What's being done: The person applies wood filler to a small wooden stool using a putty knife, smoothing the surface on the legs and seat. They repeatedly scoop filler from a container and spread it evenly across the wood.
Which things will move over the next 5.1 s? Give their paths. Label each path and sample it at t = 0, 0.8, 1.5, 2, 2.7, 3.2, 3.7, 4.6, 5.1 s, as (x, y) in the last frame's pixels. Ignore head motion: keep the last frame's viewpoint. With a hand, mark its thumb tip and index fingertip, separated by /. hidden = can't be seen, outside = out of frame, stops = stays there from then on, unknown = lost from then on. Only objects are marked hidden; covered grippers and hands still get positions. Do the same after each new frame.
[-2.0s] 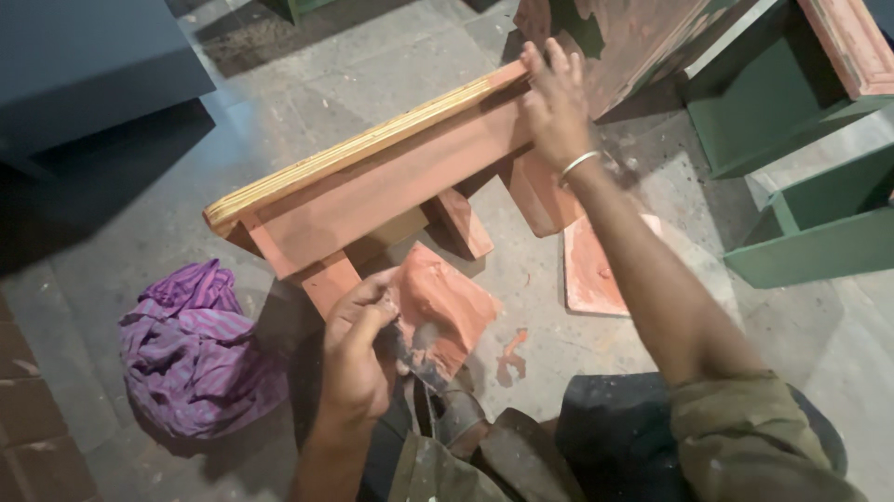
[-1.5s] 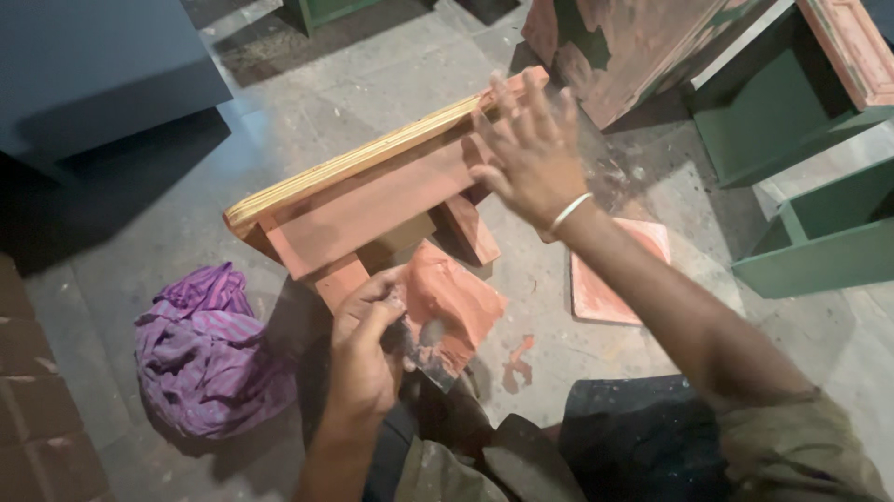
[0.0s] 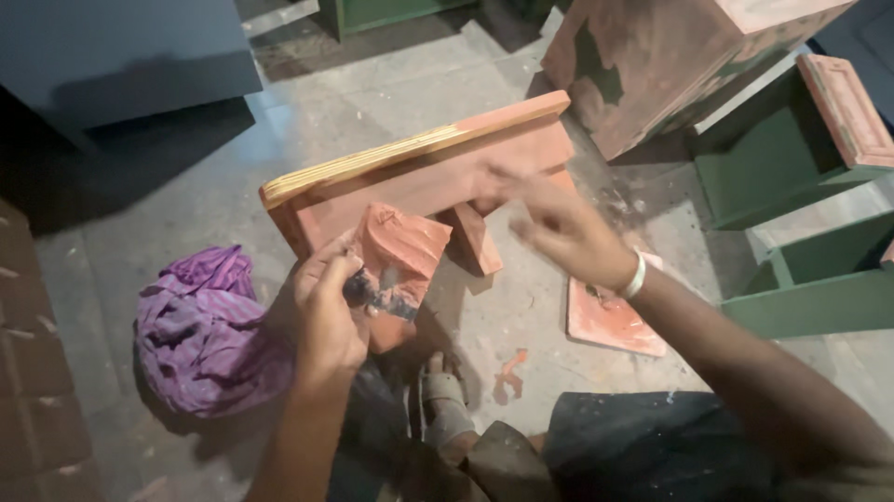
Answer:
putty knife loaded with pink filler: (395, 262) (387, 277) (379, 301) (327, 314) (269, 338) (341, 356) (332, 315) (224, 329) (243, 327)
left hand: (356, 261)/(371, 232) (341, 276)/(357, 240) (327, 300)/(344, 263) (280, 316)/(297, 271) (225, 351)/(238, 307) (286, 343)/(310, 305) (275, 300)/(295, 279) (181, 346)/(188, 309) (194, 335)/(200, 306)
right hand: (507, 229)/(485, 198) (441, 186)/(438, 121) (480, 146)/(468, 96) (380, 184)/(395, 113) (356, 207)/(375, 134) (419, 297)/(336, 298) (421, 360)/(354, 343) (291, 239)/(298, 155) (305, 210)/(281, 152)

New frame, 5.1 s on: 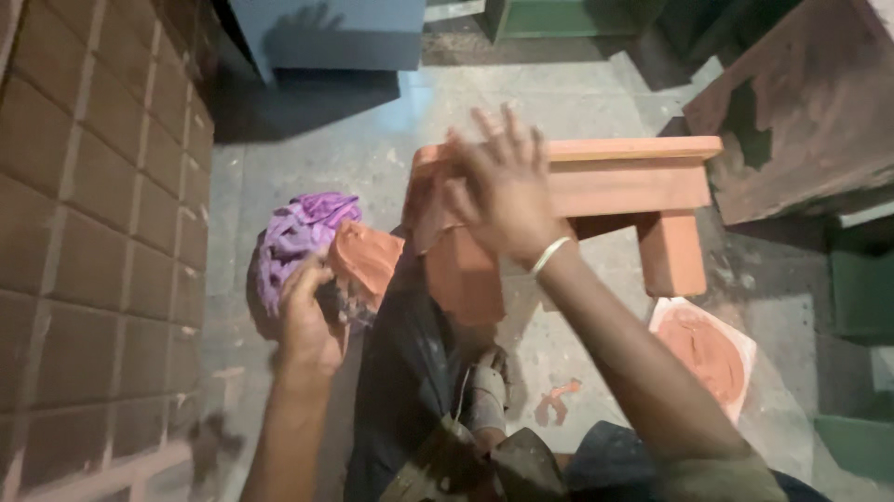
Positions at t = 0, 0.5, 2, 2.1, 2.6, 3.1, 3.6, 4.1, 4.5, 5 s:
putty knife loaded with pink filler: (362, 273) (367, 324) (521, 258) (520, 261) (510, 277) (512, 285) (478, 274) (533, 331) (544, 338) (524, 254)
left hand: (323, 268)/(334, 245) (342, 291)/(365, 266) (482, 237)/(507, 220) (482, 238)/(510, 222) (474, 254)/(505, 234) (474, 264)/(503, 246) (447, 260)/(471, 236) (503, 295)/(526, 283) (518, 303)/(548, 295) (488, 235)/(504, 229)
right hand: (444, 186)/(440, 131) (446, 294)/(375, 271) (645, 193)/(637, 168) (650, 175)/(651, 151) (646, 181)/(667, 152) (637, 188)/(655, 156) (572, 204)/(589, 162) (648, 346)/(586, 307) (628, 389)/(611, 318) (595, 347)/(571, 299)

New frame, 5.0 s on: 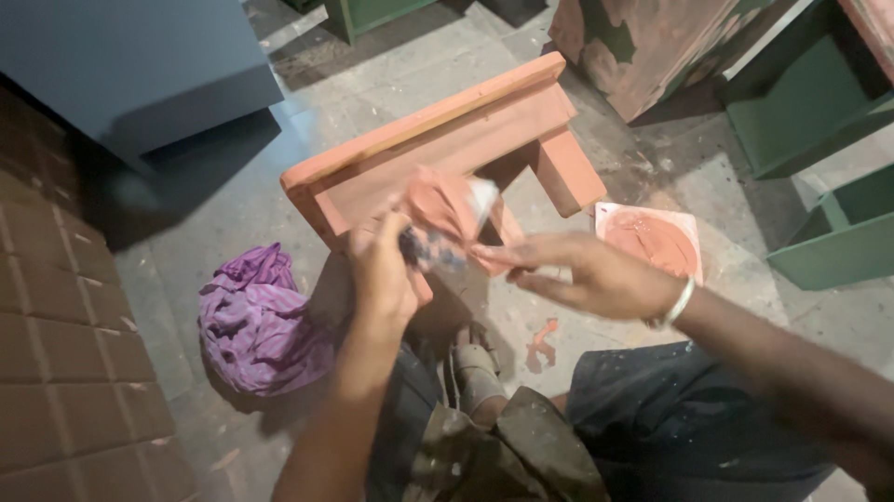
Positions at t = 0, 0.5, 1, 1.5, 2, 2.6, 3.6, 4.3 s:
putty knife loaded with pink filler: (444, 218) (372, 244) (364, 258) (320, 286) (365, 330) (406, 310) (308, 323) (413, 331)
left hand: (404, 212)/(417, 201) (339, 240)/(356, 204) (326, 259)/(342, 227) (283, 292)/(295, 262) (335, 320)/(354, 290) (360, 292)/(376, 263) (271, 322)/(292, 283) (372, 303)/(390, 280)
right hand: (528, 279)/(493, 244) (536, 116)/(534, 94) (537, 114)/(541, 89) (385, 196)/(374, 152) (463, 312)/(392, 303) (518, 159)/(528, 111) (467, 143)/(468, 127) (462, 317)/(404, 254)

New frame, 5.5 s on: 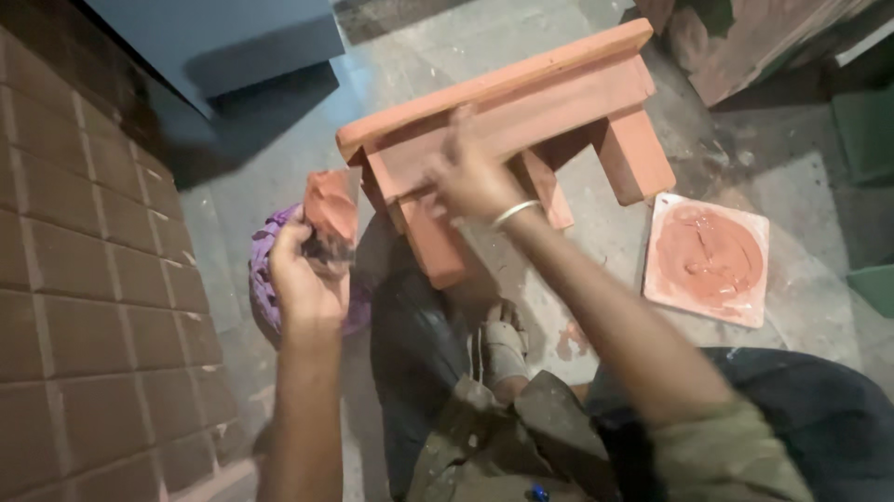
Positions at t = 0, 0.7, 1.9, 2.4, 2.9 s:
putty knife loaded with pink filler: (331, 219) (282, 218) (413, 306) (433, 282) (456, 308)
left hand: (304, 227)/(314, 196) (257, 229)/(263, 215) (379, 282)/(398, 262) (396, 286)/(423, 259) (413, 290)/(436, 269)
right hand: (432, 167)/(469, 106) (355, 198)/(406, 133) (516, 282)/(420, 269) (551, 268)/(464, 244) (552, 321)/(495, 273)

